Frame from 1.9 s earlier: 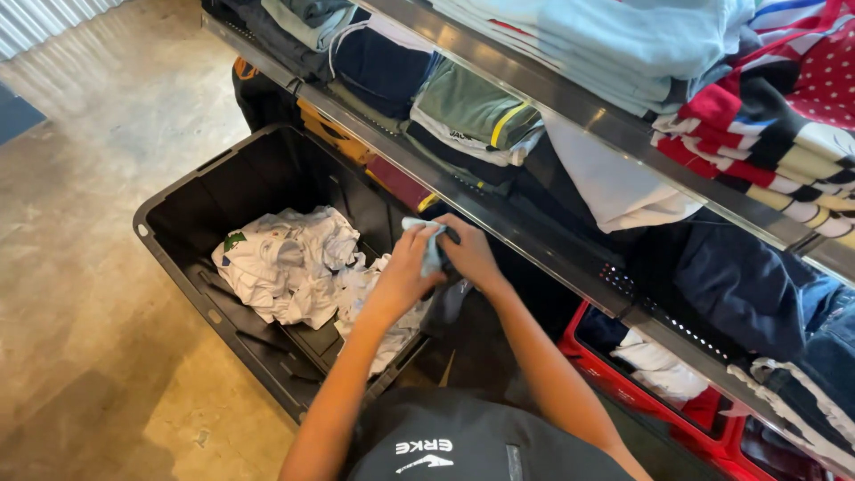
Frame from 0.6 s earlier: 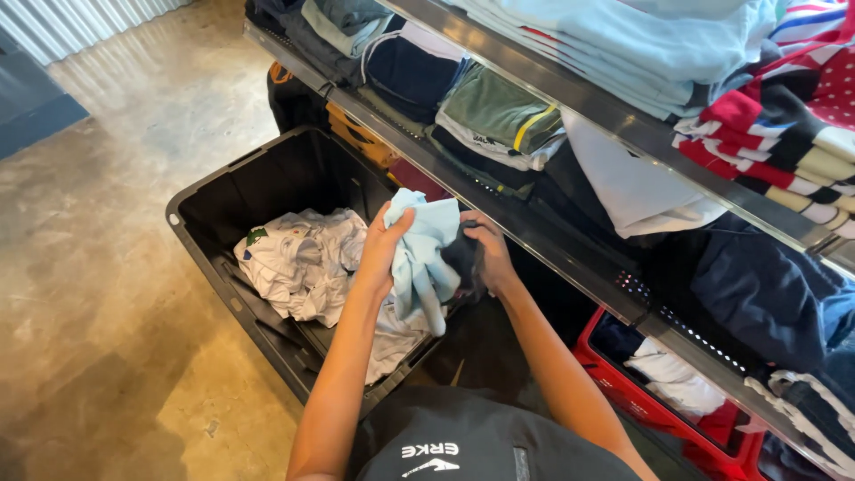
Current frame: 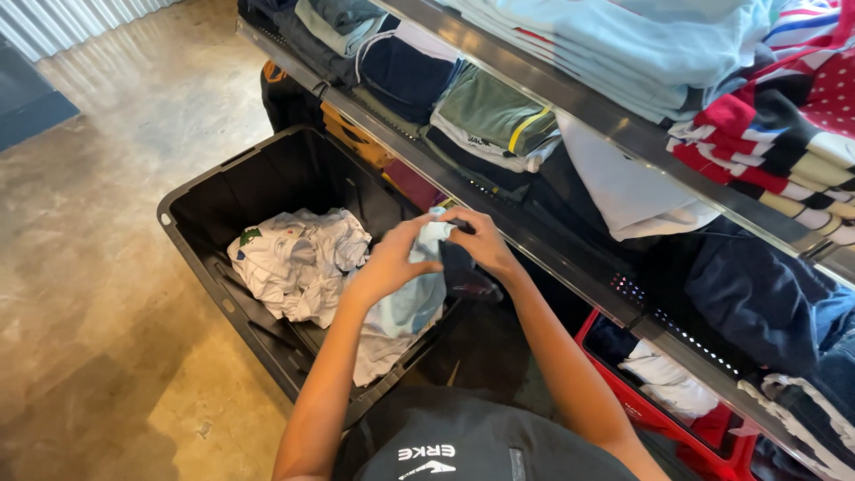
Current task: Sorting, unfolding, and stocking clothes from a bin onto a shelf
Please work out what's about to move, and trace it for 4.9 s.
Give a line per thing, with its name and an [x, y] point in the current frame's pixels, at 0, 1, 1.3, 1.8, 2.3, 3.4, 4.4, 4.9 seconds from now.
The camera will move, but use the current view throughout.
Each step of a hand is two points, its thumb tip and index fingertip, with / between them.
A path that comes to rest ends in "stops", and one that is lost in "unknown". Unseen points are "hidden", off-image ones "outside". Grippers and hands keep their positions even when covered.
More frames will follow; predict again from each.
light blue T-shirt and grey shorts set: [427, 271] [416, 265] [412, 269] [433, 256] [416, 282] [380, 203] [345, 191] [387, 221]
left hand: [444, 268]/[434, 217] [398, 230]/[397, 228] [393, 213]/[388, 203] [427, 227]/[430, 214] [423, 221]/[433, 225] [376, 151]/[378, 139] [338, 137]/[345, 136] [376, 159]/[383, 150]
right hand: [446, 234]/[437, 222] [476, 213]/[468, 205] [465, 229]/[457, 214] [444, 235]/[438, 202] [428, 222]/[433, 217] [408, 236]/[416, 220] [368, 218]/[362, 202] [408, 216]/[387, 208]

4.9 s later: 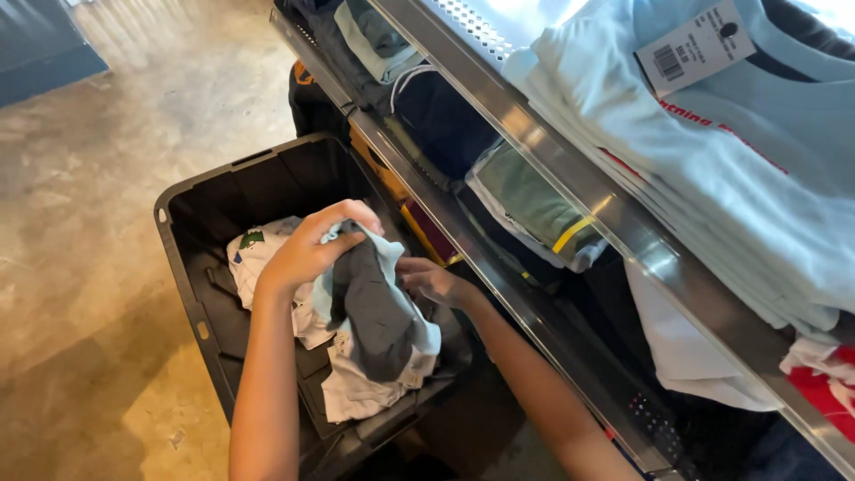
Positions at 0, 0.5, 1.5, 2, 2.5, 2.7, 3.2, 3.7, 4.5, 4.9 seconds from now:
light blue T-shirt and grey shorts set: [374, 297] [355, 303] outside outside outside outside outside outside outside outside
left hand: [369, 235]/[379, 228] [331, 223]/[336, 214] outside outside [364, 466]/[365, 460] outside/[395, 463] outside outside outside outside
right hand: [403, 283]/[382, 268] [394, 319]/[376, 299] outside/[407, 477] outside outside/[526, 478] outside outside outside outside outside

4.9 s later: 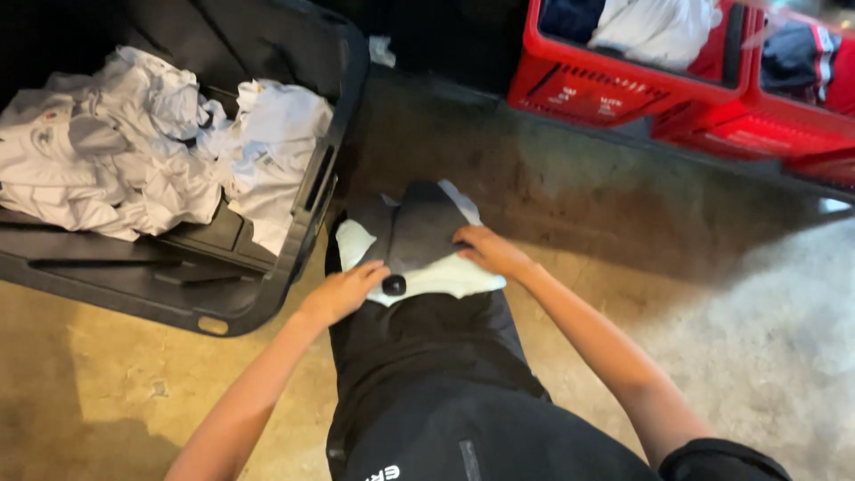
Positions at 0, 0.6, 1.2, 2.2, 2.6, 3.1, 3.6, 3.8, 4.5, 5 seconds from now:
light blue T-shirt and grey shorts set: [418, 246] [423, 250] [424, 197] [411, 254] [415, 255] [416, 258] [414, 259] [412, 224] [422, 271] [427, 262]
left hand: [365, 285]/[386, 271] [369, 284]/[370, 273] [353, 221]/[366, 218] [331, 292]/[335, 313] [329, 292]/[327, 300] [362, 306]/[380, 285] [354, 293]/[365, 277] [341, 235]/[348, 216] [340, 316]/[361, 293] [373, 266]/[356, 252]
right hand: [460, 253]/[454, 240] [464, 296]/[465, 274] [508, 212]/[491, 194] [513, 266]/[507, 290] [507, 255]/[514, 238] [491, 290]/[462, 270] [476, 268]/[461, 264] [486, 214]/[480, 201] [520, 270]/[519, 259] [486, 245]/[486, 239]

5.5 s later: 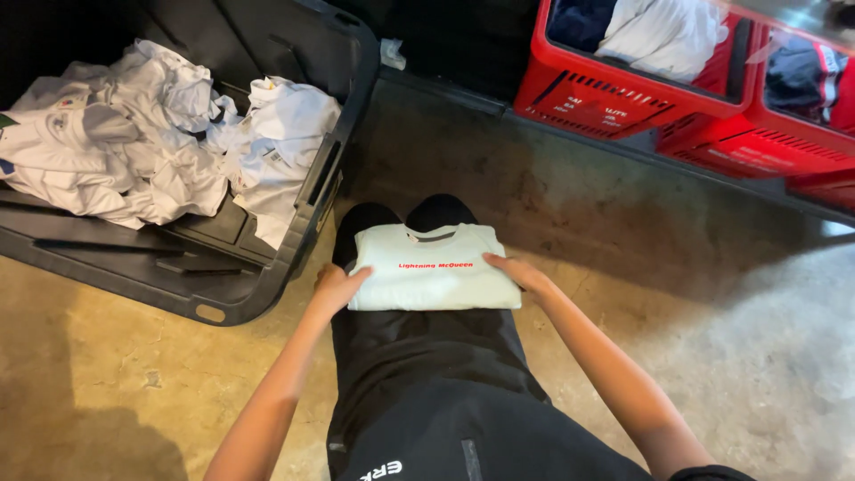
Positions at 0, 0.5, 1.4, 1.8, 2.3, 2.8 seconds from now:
light blue T-shirt and grey shorts set: [433, 269] [432, 236] outside hidden outside hidden
left hand: [371, 266]/[336, 271] [372, 242]/[374, 237] outside unknown
right hand: [482, 259]/[495, 269] [488, 207]/[497, 192] unknown

